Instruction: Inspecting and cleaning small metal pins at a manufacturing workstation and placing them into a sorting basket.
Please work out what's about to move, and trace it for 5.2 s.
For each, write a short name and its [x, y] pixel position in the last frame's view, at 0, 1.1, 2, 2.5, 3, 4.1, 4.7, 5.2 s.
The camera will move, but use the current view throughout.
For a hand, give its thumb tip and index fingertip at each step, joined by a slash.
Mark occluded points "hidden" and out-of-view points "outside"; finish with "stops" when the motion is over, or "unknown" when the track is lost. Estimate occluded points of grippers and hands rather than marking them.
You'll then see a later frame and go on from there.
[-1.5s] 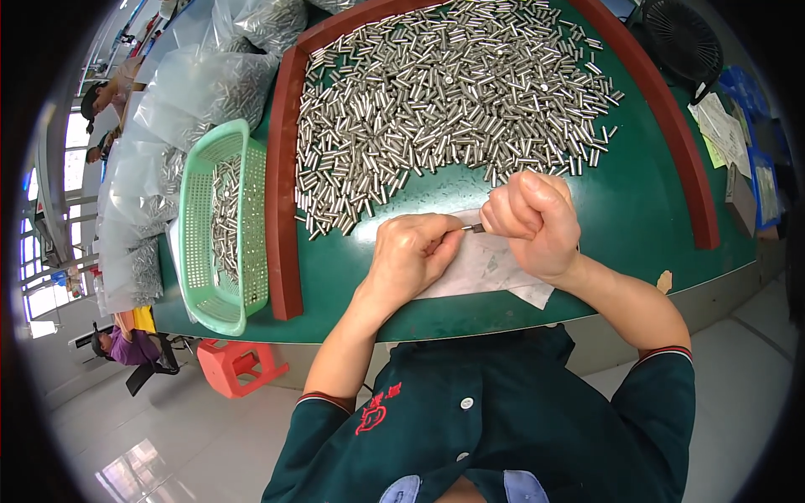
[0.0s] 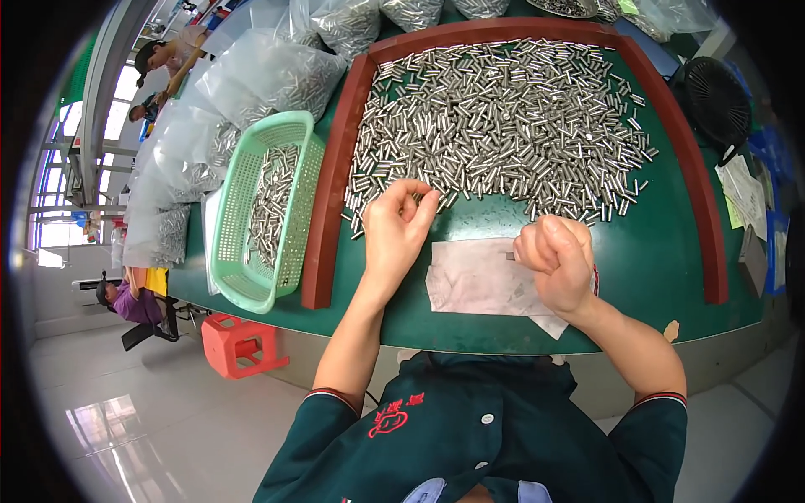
small metal pin: hidden hidden hidden hidden hidden [439, 213] [499, 262] [500, 263]
left hand: [432, 198]/[424, 195] [480, 275]/[484, 267] [488, 265]/[487, 262] [488, 268]/[489, 262] [483, 262]/[478, 264] [436, 223]/[424, 216] [486, 269]/[484, 265] [486, 268]/[486, 261]
right hand: [542, 222]/[556, 264] [561, 214]/[568, 262] [559, 215]/[566, 263] [538, 223]/[551, 269] [558, 210]/[566, 258] stops

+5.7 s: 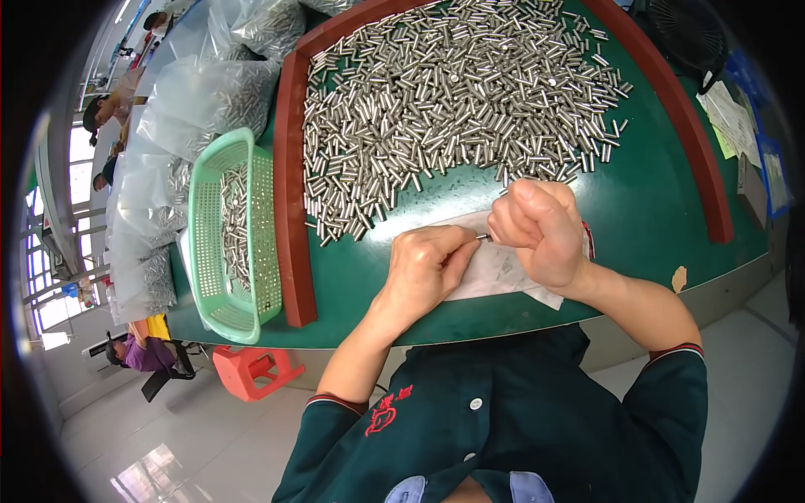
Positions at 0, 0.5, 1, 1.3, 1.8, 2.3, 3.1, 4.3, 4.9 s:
small metal pin: [482, 236] [432, 217] hidden hidden hidden hidden hidden hidden hidden
small metal pin: hidden [416, 183] [416, 183] [419, 188] [479, 232] [478, 233] [412, 204] hidden hidden
small metal pin: hidden hidden hidden hidden hidden hidden hidden [413, 193] [426, 208]
left hand: [468, 247]/[466, 244] [418, 218]/[432, 204] [391, 198]/[391, 197] [407, 196]/[409, 186] [467, 239]/[462, 235] [467, 239]/[463, 235] [399, 204]/[408, 208] [418, 203]/[406, 194] [439, 212]/[422, 204]
right hand: [519, 183]/[542, 234] [530, 174]/[551, 225] [529, 172]/[552, 223] [528, 173]/[551, 223] [541, 173]/[554, 229] [530, 176]/[544, 231] [514, 184]/[540, 230] stops

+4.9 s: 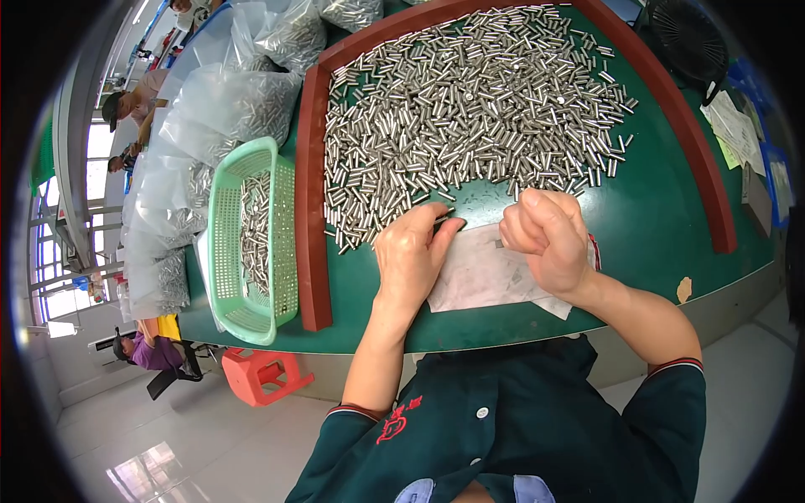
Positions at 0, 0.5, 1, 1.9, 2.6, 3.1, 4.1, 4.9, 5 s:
small metal pin: [441, 220] [468, 249] [495, 280] [490, 248] [489, 248] [489, 246] [430, 217] hidden hidden
left hand: [454, 224]/[437, 216] [447, 223]/[439, 217] [492, 291]/[482, 268] [478, 256]/[476, 250] [475, 254]/[475, 250] [481, 255]/[475, 256] [418, 217]/[435, 203] [447, 210]/[433, 204] [446, 213]/[433, 208]

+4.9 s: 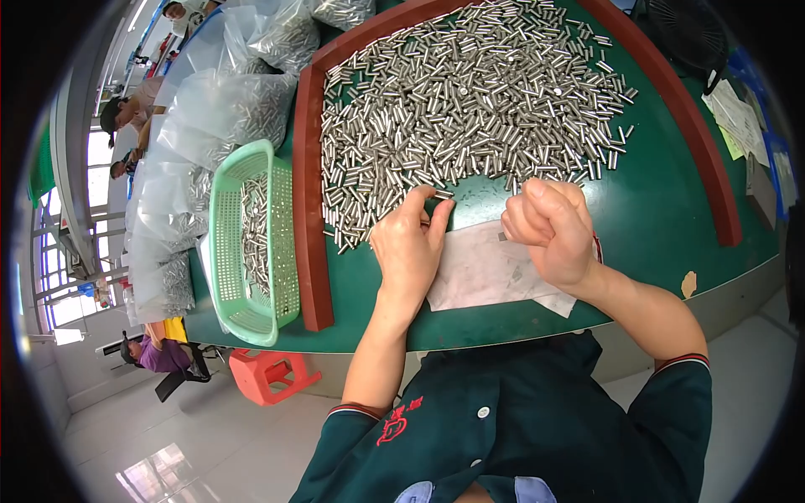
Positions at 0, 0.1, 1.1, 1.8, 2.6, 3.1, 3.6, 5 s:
small metal pin: [440, 197] [442, 202] [490, 241] [482, 240] hidden hidden hidden hidden
small metal pin: [444, 192] [444, 192] [444, 192] [444, 192] [452, 194] [492, 235] [490, 236] [439, 220]
left hand: [445, 207]/[430, 201] [444, 210]/[431, 205] [479, 248]/[476, 243] [472, 242]/[466, 241] [452, 204]/[447, 197] [469, 257]/[477, 242] [476, 244]/[473, 241] [426, 218]/[444, 211]

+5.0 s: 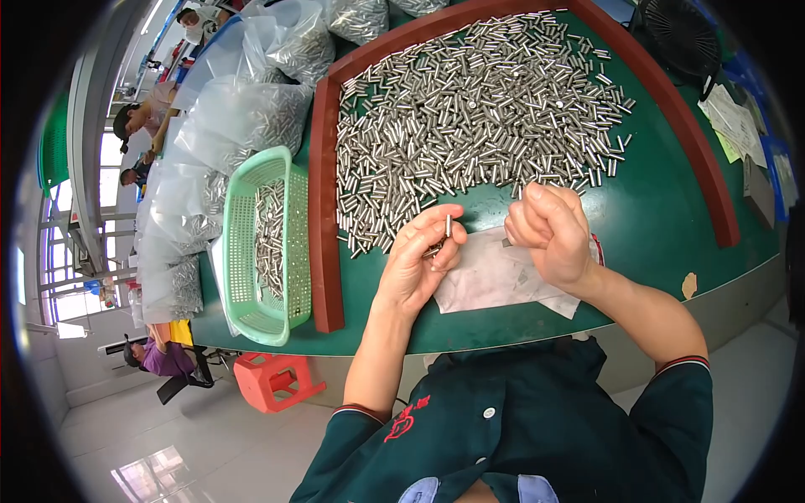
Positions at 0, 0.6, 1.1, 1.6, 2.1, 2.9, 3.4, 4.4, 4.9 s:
small flat metal scraper: [507, 243] hidden hidden [507, 240] [505, 243] [508, 240] [510, 238] [516, 222] [510, 228]
small metal pin: hidden hidden [485, 237] [496, 249] [495, 250] [498, 248] hidden hidden hidden
left hand: [437, 223]/[453, 217] [436, 213]/[427, 207] [476, 259]/[475, 244] [486, 255]/[483, 251] [487, 256]/[485, 253] [486, 256]/[484, 253] [393, 227]/[397, 230] [430, 206]/[424, 208] [481, 260]/[483, 249]

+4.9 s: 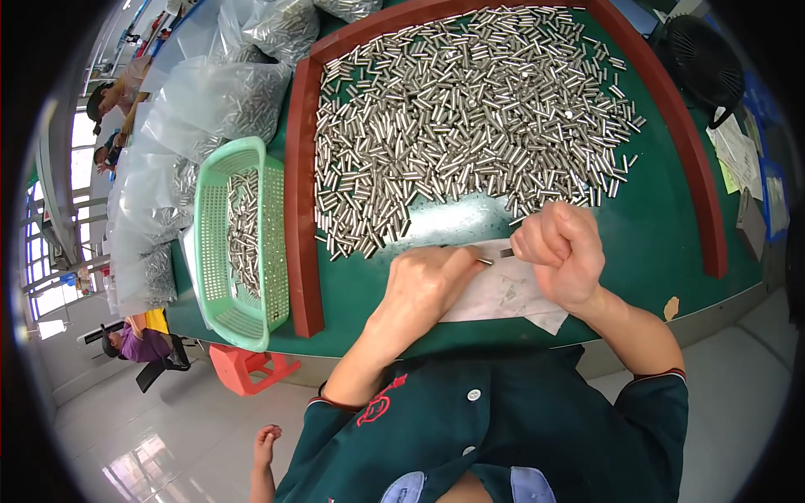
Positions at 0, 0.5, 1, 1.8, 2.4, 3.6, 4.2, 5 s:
small flat metal scraper: [507, 253] [509, 258] [505, 262] [500, 268] [516, 267] hidden hidden [505, 269]
small metal pin: [484, 262] [484, 259] [487, 262] [488, 264] [459, 251] hidden hidden hidden
left hand: [469, 272]/[472, 261] [478, 271]/[466, 266] [472, 269]/[470, 264] [473, 271]/[471, 267] [450, 261]/[446, 261] [192, 253]/[203, 243] [190, 251]/[211, 242] [399, 224]/[414, 205]

